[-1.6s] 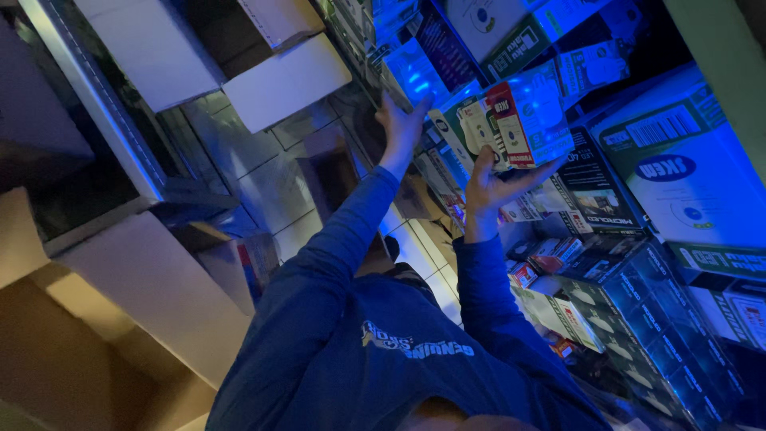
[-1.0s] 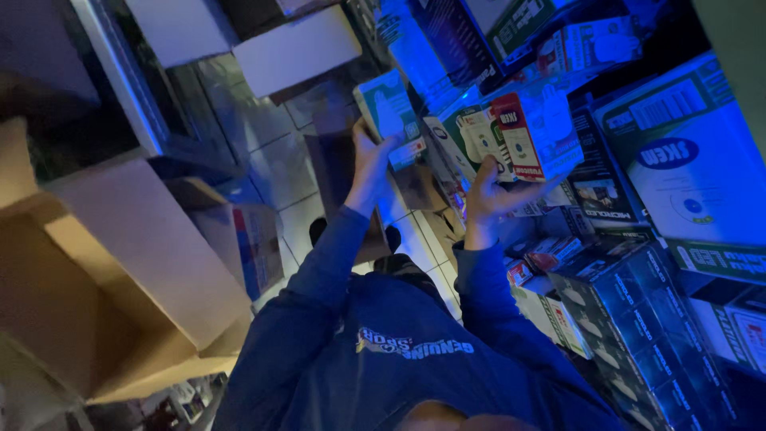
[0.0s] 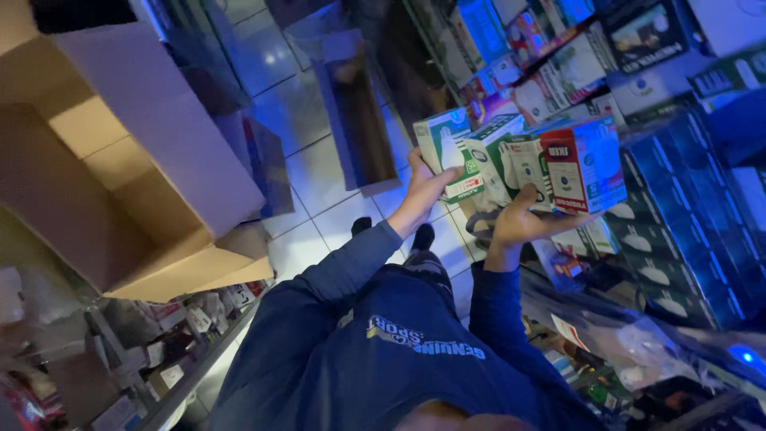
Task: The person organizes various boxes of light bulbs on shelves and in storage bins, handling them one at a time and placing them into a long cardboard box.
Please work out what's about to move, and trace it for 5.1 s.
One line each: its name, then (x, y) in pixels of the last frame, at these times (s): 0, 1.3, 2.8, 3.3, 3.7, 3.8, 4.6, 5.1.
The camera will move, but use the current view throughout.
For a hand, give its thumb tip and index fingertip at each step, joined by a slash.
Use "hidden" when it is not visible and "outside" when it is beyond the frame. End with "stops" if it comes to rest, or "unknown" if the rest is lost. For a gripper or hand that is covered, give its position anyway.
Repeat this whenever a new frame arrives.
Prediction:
green and white bulb box: (450, 153) (643, 180) (729, 166) (713, 157) (725, 167) (732, 173) outside outside
green and white bulb box: (494, 156) (739, 196) outside outside outside stops
pair of small red and white bulb boxes: (569, 168) outside outside outside outside outside outside outside
left hand: (458, 169)/(431, 149) (579, 192)/(552, 160) (656, 164)/(641, 119) (652, 164)/(624, 110) (659, 159)/(659, 115) (664, 163)/(668, 122) (696, 231)/(693, 156) (694, 227)/(697, 154)
right hand: (532, 183)/(601, 208) (701, 229)/outside outside (741, 237)/outside (752, 260)/outside (743, 262)/outside (733, 251)/outside (710, 251)/outside

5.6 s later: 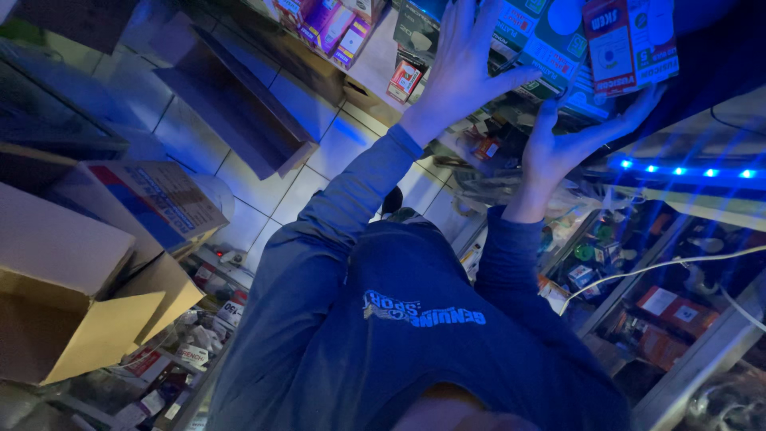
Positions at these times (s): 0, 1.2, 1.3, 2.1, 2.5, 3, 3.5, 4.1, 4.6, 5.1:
pair of small red and white bulb boxes: (628, 48) (609, 53) stops
large white and green Platinum bulb box: hidden hidden hidden hidden hidden outside outside outside (176, 24) (184, 63)
large white and green Platinum bulb box: hidden hidden hidden hidden hidden outside outside outside (151, 51) (160, 84)
left hand: (536, 76)/outside (493, 88)/outside (460, 91)/(423, 4) outside outside outside outside outside (147, 63)/(173, 41) (162, 81)/(189, 64)
right hand: (553, 96)/(650, 97) (555, 136)/(621, 135) (527, 138)/(576, 129) (210, 14)/outside outside outside outside (202, 23)/outside (202, 102)/(244, 32) (187, 127)/(239, 67)

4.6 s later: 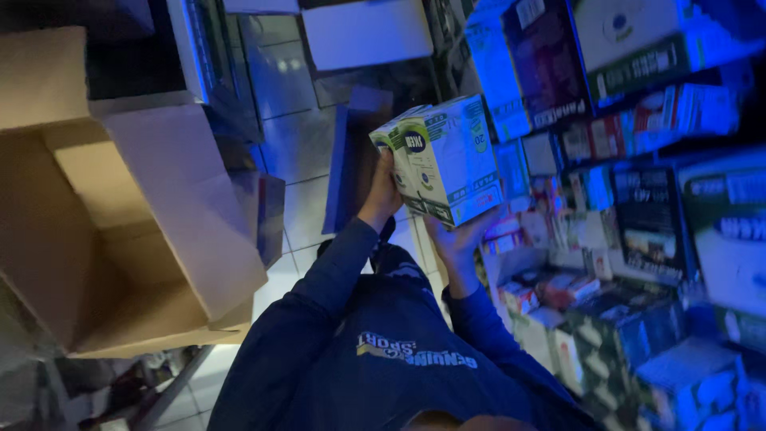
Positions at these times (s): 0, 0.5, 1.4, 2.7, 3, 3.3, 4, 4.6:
large white and green Platinum bulb box: (452, 162) (442, 192) (578, 321) (538, 299) (583, 313) (666, 334) (692, 307) (700, 282)
large white and green Platinum bulb box: (397, 150) (389, 176) (509, 278) (459, 240) (475, 245) (524, 253) (534, 244) (541, 237)
left hand: (384, 152)/(411, 147) (384, 169)/(410, 166) (488, 257)/(516, 259) (441, 219)/(462, 221) (457, 225)/(487, 230) (500, 227)/(531, 232) (518, 217)/(546, 221) (531, 212)/(563, 216)
right hand: (425, 216)/(498, 193) (411, 236)/(491, 224) (530, 347)/(613, 364) (495, 322)/(537, 298) (517, 327)/(574, 318) (567, 325)/(623, 332) (627, 324)/(634, 304) (655, 308)/(620, 264)

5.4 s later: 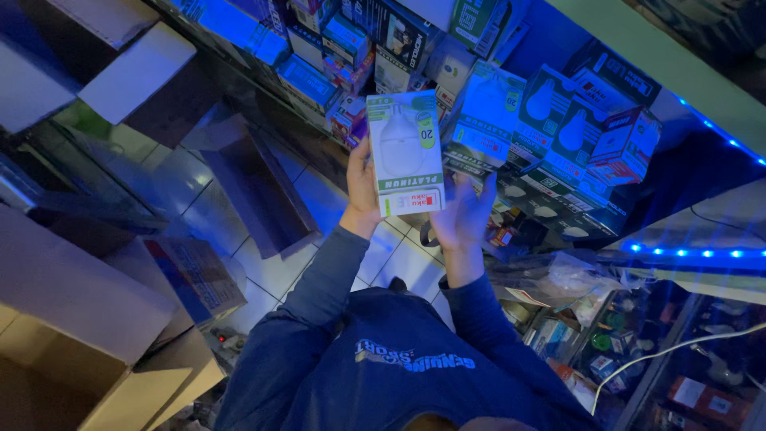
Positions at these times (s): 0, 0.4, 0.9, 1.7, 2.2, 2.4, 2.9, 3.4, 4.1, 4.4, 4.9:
large white and green Platinum bulb box: (486, 115) (480, 97) stops
large white and green Platinum bulb box: (406, 153) (407, 131) (409, 127) (404, 139) (419, 163) (440, 150) (439, 137) (466, 116) (499, 109) (538, 119) (555, 106)
left hand: (365, 138)/(402, 129) (365, 123)/(401, 116) (367, 120)/(403, 110) (363, 135)/(393, 124) (378, 159)/(400, 149) (390, 183)/(391, 151) (415, 207)/(393, 161) (441, 185)/(395, 134) (467, 184)/(429, 126) (492, 192)/(472, 136) (512, 183)/(486, 127)
right hand: (495, 172)/(455, 148) (484, 167)/(446, 147) (488, 162)/(452, 145) (464, 182)/(446, 162) (461, 198)/(439, 180) (473, 198)/(456, 171) (464, 194)/(457, 166) (476, 182)/(457, 152) (501, 176)/(487, 145) (517, 191)/(536, 164) (521, 185)/(556, 161)

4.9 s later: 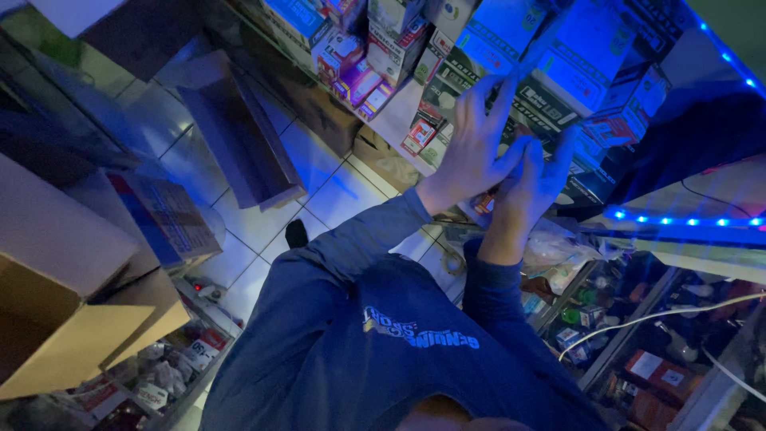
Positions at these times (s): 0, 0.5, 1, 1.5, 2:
left hand: (525, 142)/(507, 74) (482, 172)/(465, 106) (327, 211)/(307, 172) (245, 190)/(226, 156) (219, 144)/(201, 119)
right hand: (530, 146)/(570, 123) (498, 173)/(540, 148) (335, 199)/(337, 173) (245, 180)/(246, 159) (215, 137)/(211, 118)

